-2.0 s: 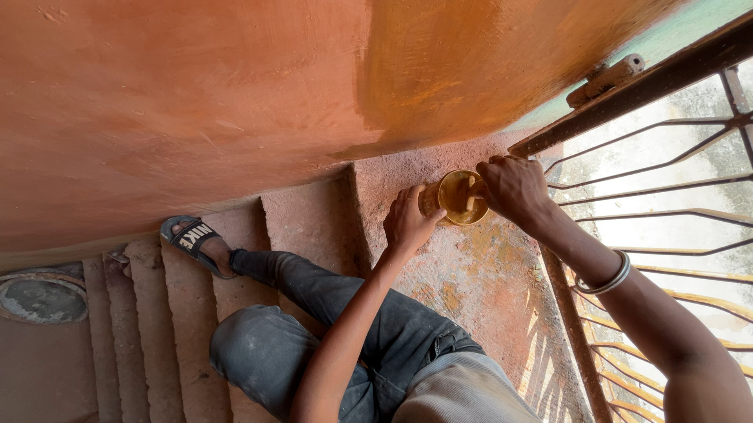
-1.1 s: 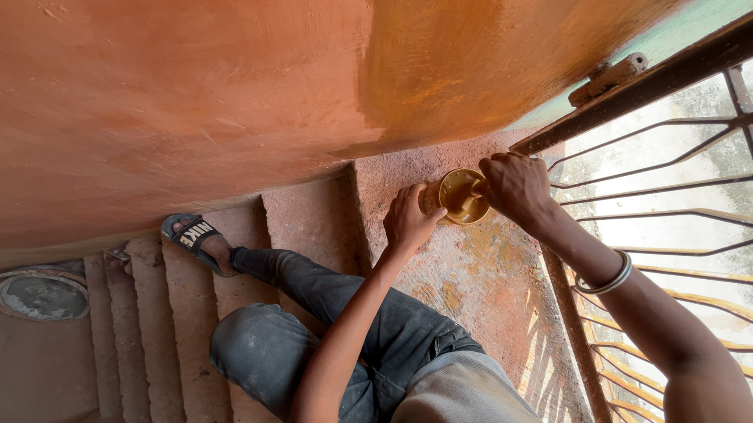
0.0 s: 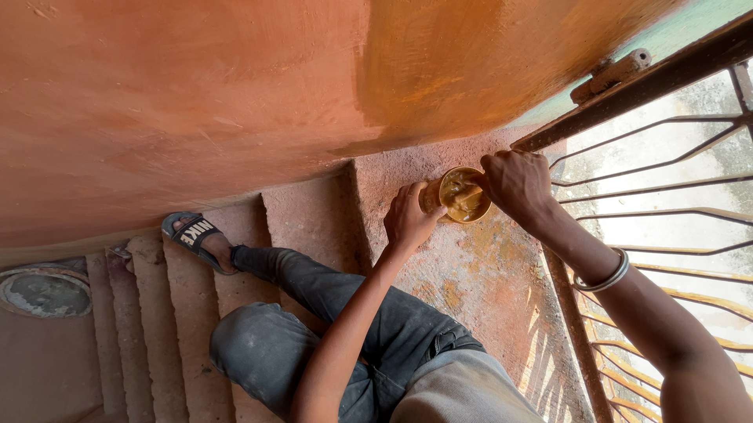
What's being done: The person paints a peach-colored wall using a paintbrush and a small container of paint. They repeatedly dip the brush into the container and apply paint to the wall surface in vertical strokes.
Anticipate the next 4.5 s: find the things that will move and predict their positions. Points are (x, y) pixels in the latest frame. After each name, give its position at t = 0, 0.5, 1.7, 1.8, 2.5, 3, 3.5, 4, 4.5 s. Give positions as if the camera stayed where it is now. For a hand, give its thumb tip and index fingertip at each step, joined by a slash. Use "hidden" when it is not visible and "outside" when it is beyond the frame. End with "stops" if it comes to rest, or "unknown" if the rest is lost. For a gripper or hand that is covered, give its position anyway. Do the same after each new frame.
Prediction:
wide paintbrush: (476, 183) (479, 186) (476, 186) (478, 189) (484, 216) (488, 220) (488, 230) (486, 227) (488, 223)
right hand: (469, 179)/(500, 182) (478, 172)/(490, 175) (478, 180)/(468, 177) (489, 180)/(477, 182) (539, 257)/(519, 236) (520, 264)/(525, 253) (507, 283)/(511, 252) (498, 238)/(492, 250) (496, 225)/(518, 259)

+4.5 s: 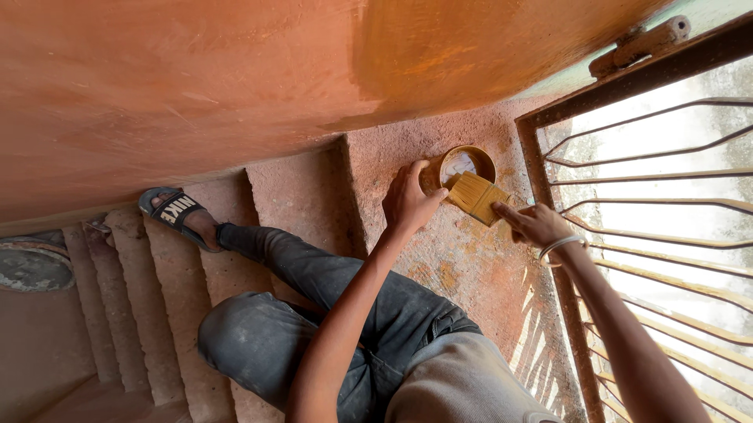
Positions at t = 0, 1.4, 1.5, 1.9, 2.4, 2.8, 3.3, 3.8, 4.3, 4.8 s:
wide paintbrush: (489, 204) (516, 190) (518, 189) (521, 191) (503, 186) (500, 202) (500, 208) (504, 213) (499, 195) (512, 209)
right hand: (498, 207)/(519, 242) (527, 201)/(524, 195) (533, 201)/(529, 196) (531, 197)/(554, 218) (516, 200)/(512, 176) (526, 219)/(491, 201) (524, 222)/(496, 205) (533, 231)/(503, 214) (514, 215)/(503, 195) (529, 226)/(520, 228)

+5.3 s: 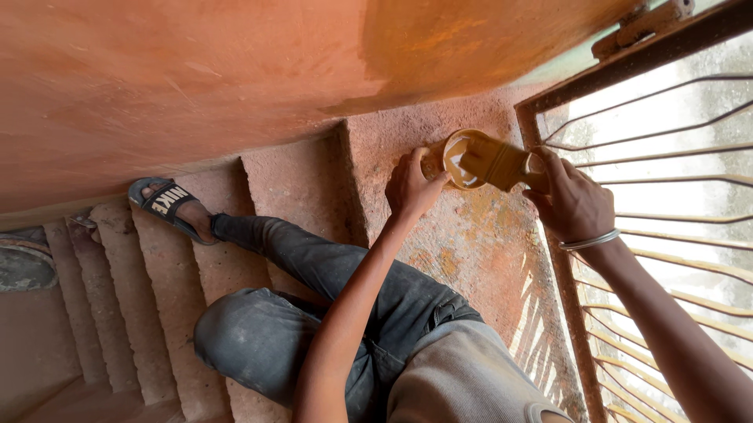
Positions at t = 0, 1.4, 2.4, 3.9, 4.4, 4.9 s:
wide paintbrush: (509, 167) (507, 185) (513, 189) (392, 116) (400, 114) (384, 142)
left hand: (450, 174)/(425, 150) (446, 170)/(422, 150) (429, 154)/(403, 129) (338, 116)/(338, 78) (343, 113)/(339, 80) (343, 111)/(337, 77)
right hand: (527, 192)/(540, 153) (549, 221)/(521, 191) (522, 218)/(517, 202) (398, 149)/(386, 133) (410, 140)/(397, 132) (390, 160)/(379, 150)

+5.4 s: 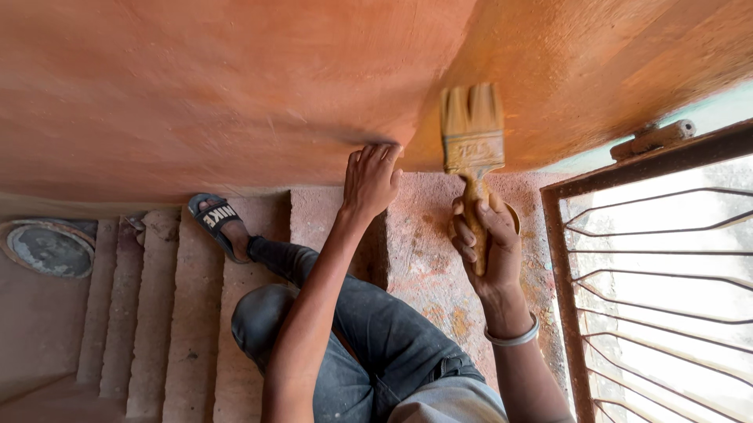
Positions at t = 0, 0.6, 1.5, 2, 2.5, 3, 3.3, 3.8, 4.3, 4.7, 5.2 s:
wide paintbrush: (473, 159) (427, 186) (445, 172) (427, 204) (500, 148) (432, 205) (498, 152) (426, 208) (486, 136) (430, 204) (488, 126)
left hand: (395, 171)/(397, 147) (396, 174)/(397, 147) (399, 175)/(398, 147) (399, 174)/(398, 146) (400, 173)/(399, 144) (399, 167)/(398, 139) (399, 172)/(398, 143) (395, 160)/(410, 127) (390, 160)/(405, 114) (392, 161)/(406, 114) (391, 166)/(408, 119)
right hand: (481, 203)/(465, 178) (435, 199)/(426, 203) (450, 200)/(435, 188) (433, 220)/(421, 210) (498, 198)/(483, 171) (436, 216)/(426, 206) (505, 207)/(487, 178) (434, 221)/(424, 216) (489, 189)/(475, 167) (436, 219)/(429, 216) (491, 170)/(476, 146)

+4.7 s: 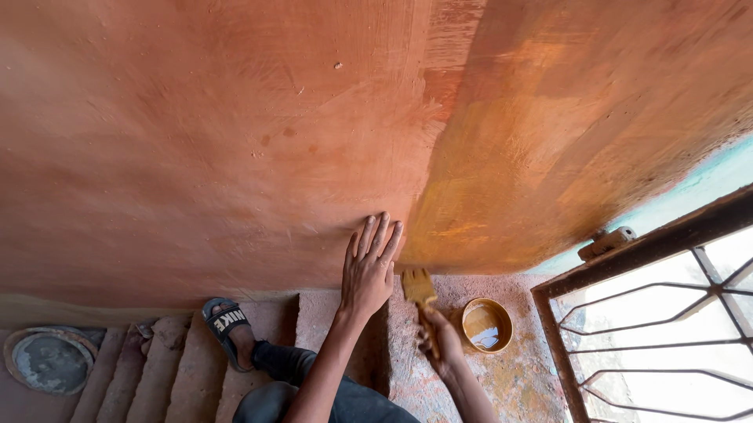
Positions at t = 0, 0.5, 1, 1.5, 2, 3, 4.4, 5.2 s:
wide paintbrush: (422, 298) (461, 238) (439, 264) (438, 266) (473, 239) (483, 246) (428, 299) (420, 301)
right hand: (428, 312)/(421, 310) (466, 273)/(454, 252) (445, 284)/(429, 278) (440, 293)/(431, 281) (485, 282)/(473, 267) (490, 286)/(477, 262) (435, 309)/(424, 302) (426, 311)/(418, 310)

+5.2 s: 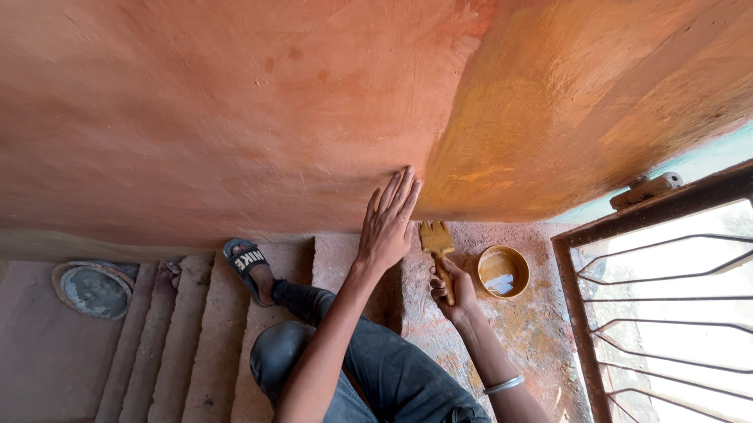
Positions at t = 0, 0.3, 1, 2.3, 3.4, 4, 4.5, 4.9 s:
wide paintbrush: (438, 248) (464, 209) (435, 240) (545, 162) (490, 190) (535, 167) (459, 246) (532, 157)
left hand: (406, 220)/(417, 179) (404, 222)/(415, 178) (409, 219)/(418, 178) (432, 182)/(433, 120) (433, 189)/(433, 125) stops
right hand: (443, 258)/(435, 257) (475, 238)/(461, 225) (442, 254)/(434, 248) (550, 220)/(532, 183) (498, 229)/(484, 206) (540, 223)/(523, 192) (465, 261)/(453, 251) (542, 212)/(525, 180)

